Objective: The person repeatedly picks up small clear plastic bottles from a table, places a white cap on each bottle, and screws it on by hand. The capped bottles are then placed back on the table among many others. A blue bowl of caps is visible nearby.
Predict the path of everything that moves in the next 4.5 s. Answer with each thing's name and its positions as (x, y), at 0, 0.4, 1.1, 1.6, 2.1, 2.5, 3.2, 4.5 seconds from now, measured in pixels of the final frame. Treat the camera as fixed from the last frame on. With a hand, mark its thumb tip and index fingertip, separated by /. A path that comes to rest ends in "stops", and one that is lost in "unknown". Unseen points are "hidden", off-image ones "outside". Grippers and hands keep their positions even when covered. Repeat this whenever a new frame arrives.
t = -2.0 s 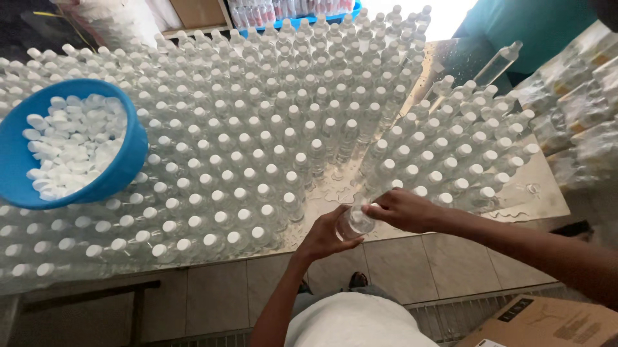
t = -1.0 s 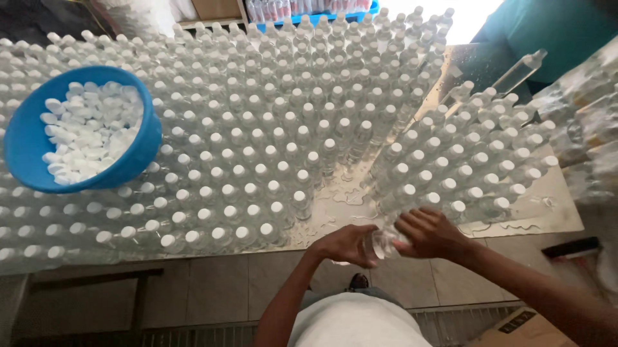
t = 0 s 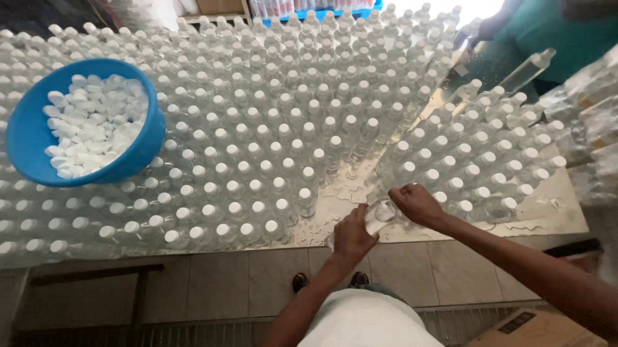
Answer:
clear plastic bottle with white cap: (372, 220) (375, 221) (333, 230) (300, 230) stops
clear plastic bottle with white cap: (404, 197) (404, 197) (404, 197) (404, 197) (399, 201) (389, 208) (362, 205) (366, 221)
left hand: (374, 235)/(368, 207) (376, 238)/(367, 212) (341, 235)/(327, 216) (311, 249)/(307, 240) (322, 252)/(325, 245) (375, 239)/(367, 223) (380, 226)/(356, 204) (379, 240)/(363, 210)
right hand: (389, 191)/(410, 210) (386, 217)/(395, 205) (335, 217)/(344, 216) (295, 235)/(295, 224) (404, 196)/(412, 187) (393, 201)/(397, 191) (396, 200)/(389, 174) (389, 223)/(381, 204)

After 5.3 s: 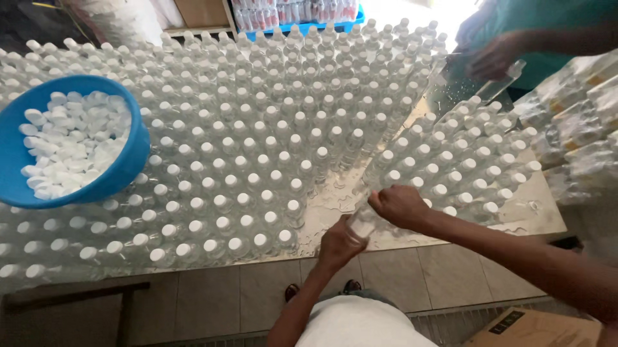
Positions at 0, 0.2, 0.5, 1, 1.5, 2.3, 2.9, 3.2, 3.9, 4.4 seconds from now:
clear plastic bottle with white cap: (363, 222) (362, 227) (362, 234) (353, 219) (337, 194) (357, 228) (355, 248) (357, 249) (359, 248) (324, 206)
left hand: (367, 240)/(355, 220) (366, 247)/(352, 225) (364, 257)/(353, 233) (370, 237)/(351, 212) (360, 214)/(337, 182) (367, 255)/(363, 219) (358, 269)/(348, 242) (359, 270)/(347, 247) (363, 265)/(351, 243) (339, 224)/(309, 207)
right hand: (371, 197)/(391, 211) (367, 210)/(381, 212) (370, 217)/(386, 229) (362, 184)/(375, 193) (375, 167)/(388, 181) (365, 229)/(370, 204) (362, 233)/(371, 230) (374, 235)/(379, 234) (370, 229)/(382, 242) (314, 197)/(318, 187)

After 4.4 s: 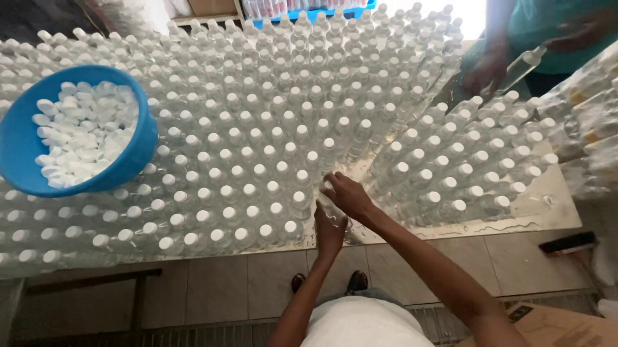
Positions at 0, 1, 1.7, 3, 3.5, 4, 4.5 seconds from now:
clear plastic bottle with white cap: (330, 200) (323, 188) stops
clear plastic bottle with white cap: (385, 159) (363, 162) (364, 192) (347, 215) (354, 214) (359, 207) (360, 222)
left hand: (345, 218)/(316, 201) (354, 240)/(348, 227) (386, 214)/(362, 184) (348, 233)/(333, 225) (372, 233)/(353, 209) (363, 217)/(350, 198) (370, 237)/(358, 212)
right hand: (320, 191)/(325, 180) (365, 158)/(369, 150) (398, 190)/(393, 149) (373, 208)/(362, 199) (360, 207)/(361, 198) (364, 184)/(384, 203) (375, 218)/(380, 200)

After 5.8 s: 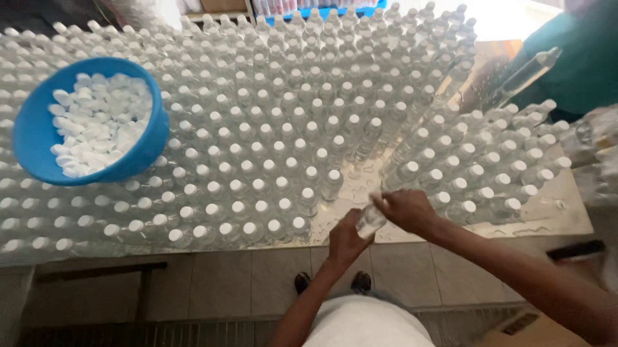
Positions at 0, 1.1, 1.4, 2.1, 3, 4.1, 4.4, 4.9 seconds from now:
clear plastic bottle with white cap: (371, 220) (373, 224) (378, 239) (361, 224) (327, 202) stops
clear plastic bottle with white cap: (399, 177) (399, 177) (399, 177) (399, 177) (396, 182) (387, 225) (384, 224) (385, 239)
left hand: (374, 234)/(362, 213) (371, 238)/(362, 215) (387, 259)/(381, 231) (373, 232)/(356, 209) (357, 227)/(356, 220) (393, 242)/(381, 217) (394, 243)/(381, 217) (392, 260)/(387, 230)
right hand: (371, 199)/(386, 209) (382, 202)/(401, 221) (387, 238)/(395, 227) (362, 209)/(374, 206) (397, 178)/(403, 166) (398, 204)/(430, 230) (405, 221)/(404, 206) (401, 243)/(409, 223)

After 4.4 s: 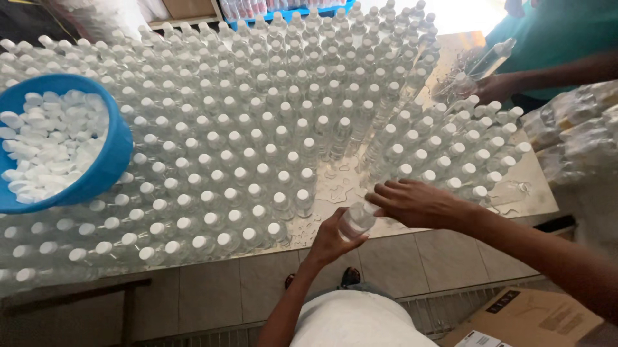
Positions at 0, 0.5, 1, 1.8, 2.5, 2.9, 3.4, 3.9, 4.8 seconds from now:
clear plastic bottle with white cap: (355, 221) (358, 236) (362, 248) (349, 222) (348, 228) (323, 223) (297, 222) stops
clear plastic bottle with white cap: (402, 197) (402, 197) (402, 197) (402, 197) (402, 197) (402, 197) (402, 197) (398, 201) (361, 228)
left hand: (367, 238)/(354, 213) (367, 256)/(361, 226) (365, 267)/(365, 240) (346, 235)/(342, 214) (337, 232)/(345, 217) (335, 227)/(312, 213) (302, 233)/(306, 232) (340, 242)/(343, 240) (378, 249)/(364, 218)
right hand: (375, 217)/(374, 201) (374, 238)/(381, 218) (375, 250)/(384, 232) (368, 205)/(374, 210) (371, 207)/(379, 221) (324, 217)/(330, 209) (294, 226)/(294, 208) (404, 198)/(408, 188) (377, 225)/(375, 211)

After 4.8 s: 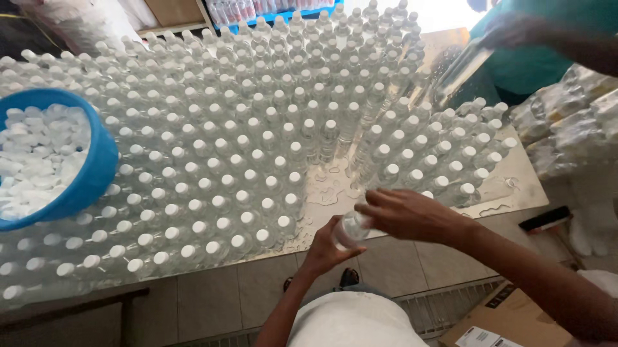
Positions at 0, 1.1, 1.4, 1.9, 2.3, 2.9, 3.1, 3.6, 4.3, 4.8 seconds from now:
clear plastic bottle with white cap: (350, 230) (332, 213) (345, 220) (346, 227) (356, 249) (368, 250) (363, 242) (359, 238) (362, 226) (359, 243)
left hand: (366, 251)/(352, 220) (351, 233)/(325, 213) (362, 237)/(344, 209) (360, 244)/(345, 217) (358, 271)/(356, 239) (366, 274)/(368, 240) (372, 262)/(359, 232) (363, 264)/(369, 238) (370, 247)/(360, 218) (366, 257)/(355, 230)
right hand: (364, 227)/(361, 213) (340, 197)/(338, 191) (351, 207)/(364, 200) (358, 217)/(365, 207) (365, 247)/(376, 232) (377, 258)/(386, 239) (377, 218)/(393, 229) (375, 218)/(387, 220) (374, 221)/(384, 202) (370, 232)/(382, 230)

